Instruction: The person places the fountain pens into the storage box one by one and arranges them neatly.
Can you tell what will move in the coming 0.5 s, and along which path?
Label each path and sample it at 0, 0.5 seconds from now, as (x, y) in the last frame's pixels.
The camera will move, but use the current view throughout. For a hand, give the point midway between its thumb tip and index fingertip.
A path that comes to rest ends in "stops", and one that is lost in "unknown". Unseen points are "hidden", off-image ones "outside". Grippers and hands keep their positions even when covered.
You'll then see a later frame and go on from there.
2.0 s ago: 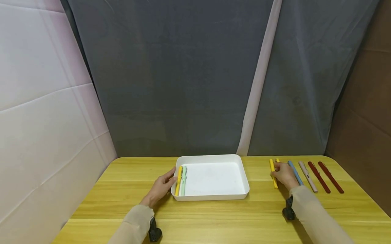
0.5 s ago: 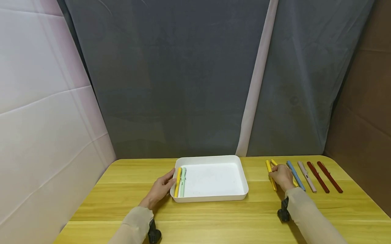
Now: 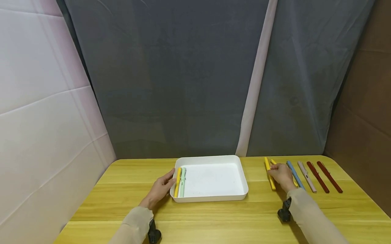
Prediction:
yellow fountain pen: (269, 174) (262, 164)
right hand: (260, 170) (253, 160)

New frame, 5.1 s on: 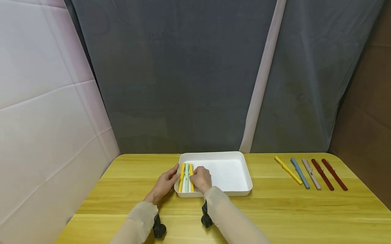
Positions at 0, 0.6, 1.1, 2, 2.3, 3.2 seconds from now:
right hand: (184, 175) (183, 175) (184, 175) (184, 174) (184, 174) (197, 161)

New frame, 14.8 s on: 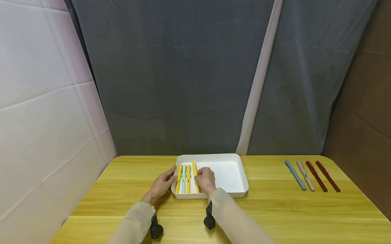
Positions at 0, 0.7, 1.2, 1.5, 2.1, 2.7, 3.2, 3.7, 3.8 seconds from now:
right hand: (188, 175) (186, 175) (185, 175) (185, 175) (185, 175) (188, 172) (199, 166) (226, 156) (232, 155)

